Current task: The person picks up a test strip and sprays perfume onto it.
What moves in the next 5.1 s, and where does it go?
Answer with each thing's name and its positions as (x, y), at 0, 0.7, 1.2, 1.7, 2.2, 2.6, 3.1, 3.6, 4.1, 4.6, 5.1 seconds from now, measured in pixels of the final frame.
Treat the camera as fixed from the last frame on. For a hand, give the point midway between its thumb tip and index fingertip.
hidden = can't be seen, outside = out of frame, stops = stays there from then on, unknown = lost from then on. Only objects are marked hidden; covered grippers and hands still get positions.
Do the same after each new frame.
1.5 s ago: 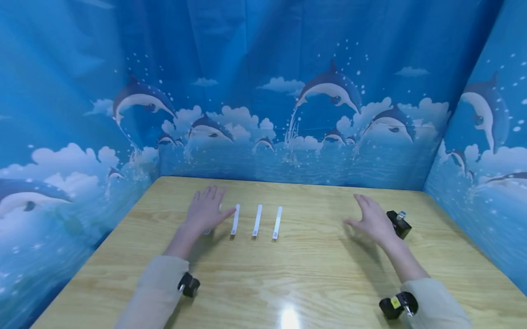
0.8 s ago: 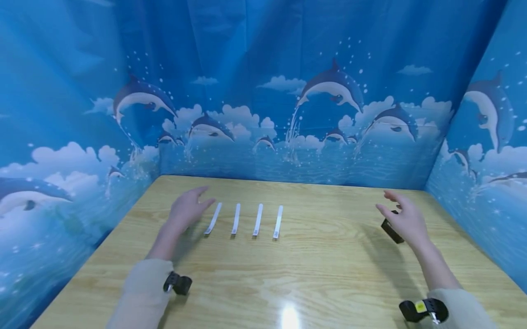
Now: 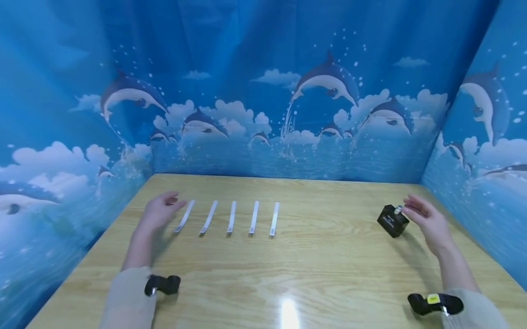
white paper test strip: (185, 217) (185, 217) (185, 217) (186, 215) (186, 215) (187, 215) (186, 215) (187, 215) (184, 205) (187, 203) (190, 199)
left hand: (181, 195) (177, 211) (174, 219) (175, 225) (176, 226) (178, 226) (178, 227) (178, 226) (178, 220) (182, 217) (187, 211)
right hand: (406, 201) (397, 211) (394, 212) (396, 216) (394, 216) (393, 219) (391, 218) (393, 219) (398, 217) (398, 210) (397, 207)

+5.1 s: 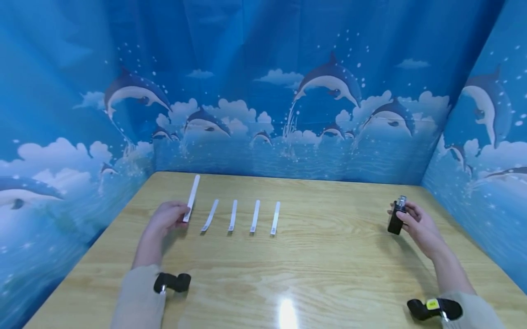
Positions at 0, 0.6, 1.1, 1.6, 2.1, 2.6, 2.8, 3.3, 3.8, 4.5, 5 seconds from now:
white paper test strip: (192, 197) (200, 197) (213, 196) (225, 197) (239, 200) (252, 207) (257, 208) (267, 209) (277, 210) (289, 214) (293, 216)
black square perfume bottle: (398, 217) (389, 215) (380, 216) (377, 216) (369, 215) (362, 215) (358, 217) (353, 216) (347, 217) (335, 219) (332, 218)
left hand: (188, 209) (198, 206) (209, 204) (221, 205) (233, 208) (246, 214) (251, 214) (261, 217) (272, 220) (283, 222) (287, 224)
right hand: (399, 207) (392, 204) (382, 205) (376, 204) (367, 205) (361, 206) (357, 206) (352, 202) (343, 205) (328, 207) (323, 207)

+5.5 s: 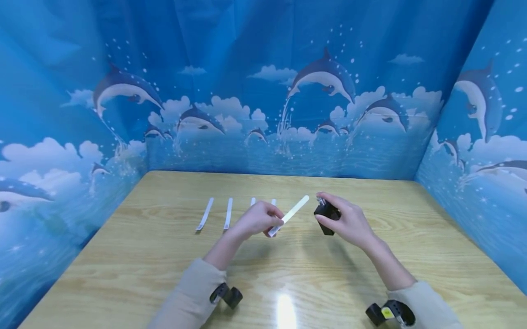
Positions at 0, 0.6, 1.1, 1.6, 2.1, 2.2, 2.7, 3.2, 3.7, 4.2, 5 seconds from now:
white paper test strip: (290, 215) (287, 213) (285, 212) (284, 212) (283, 213) (284, 213) (282, 212) (280, 212) (279, 212) (269, 210) (230, 202)
black square perfume bottle: (326, 217) (331, 215) (332, 213) (331, 214) (332, 214) (332, 214) (334, 213) (333, 214) (335, 216) (336, 220) (334, 222)
left hand: (283, 224) (281, 222) (278, 220) (277, 220) (277, 221) (277, 221) (277, 221) (274, 220) (273, 220) (264, 219) (224, 210)
right hand: (317, 206) (320, 203) (322, 200) (321, 201) (322, 202) (322, 202) (326, 201) (324, 201) (327, 204) (328, 207) (327, 208)

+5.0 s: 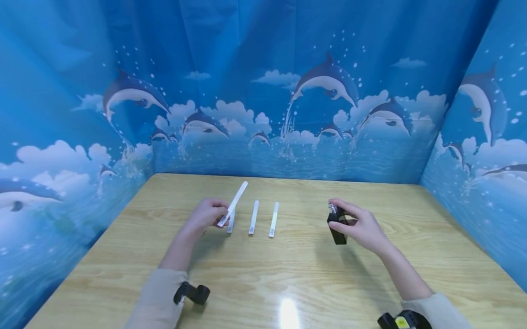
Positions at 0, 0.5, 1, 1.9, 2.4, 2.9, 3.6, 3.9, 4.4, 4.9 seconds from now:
white paper test strip: (233, 204) (214, 202) (199, 201) (188, 210) (188, 213) stops
left hand: (228, 212) (209, 209) (196, 210) (182, 219) (181, 223) (181, 224) (179, 218) (188, 211) (196, 220) (203, 228)

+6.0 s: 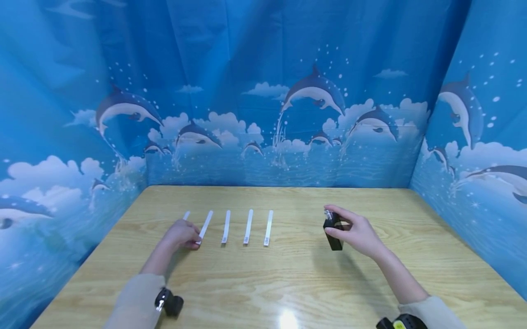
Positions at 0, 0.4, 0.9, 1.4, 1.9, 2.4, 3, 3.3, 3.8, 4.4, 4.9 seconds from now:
white paper test strip: (205, 226) (205, 224) (205, 218) (217, 216) (227, 215) (237, 214) (250, 215) (258, 217) (273, 223) (284, 230) (287, 231)
left hand: (199, 240) (197, 235) (198, 233) (209, 229) (220, 229) (230, 228) (244, 227) (251, 230) (264, 236) (276, 242) (278, 243)

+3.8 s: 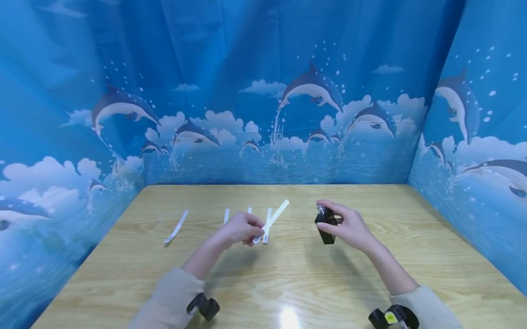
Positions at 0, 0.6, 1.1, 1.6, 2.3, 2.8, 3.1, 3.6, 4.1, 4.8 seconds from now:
white paper test strip: (272, 221) (283, 227) (286, 228) (284, 229) (281, 227) stops
left hand: (263, 234) (275, 240) (277, 240) (276, 240) (274, 239) stops

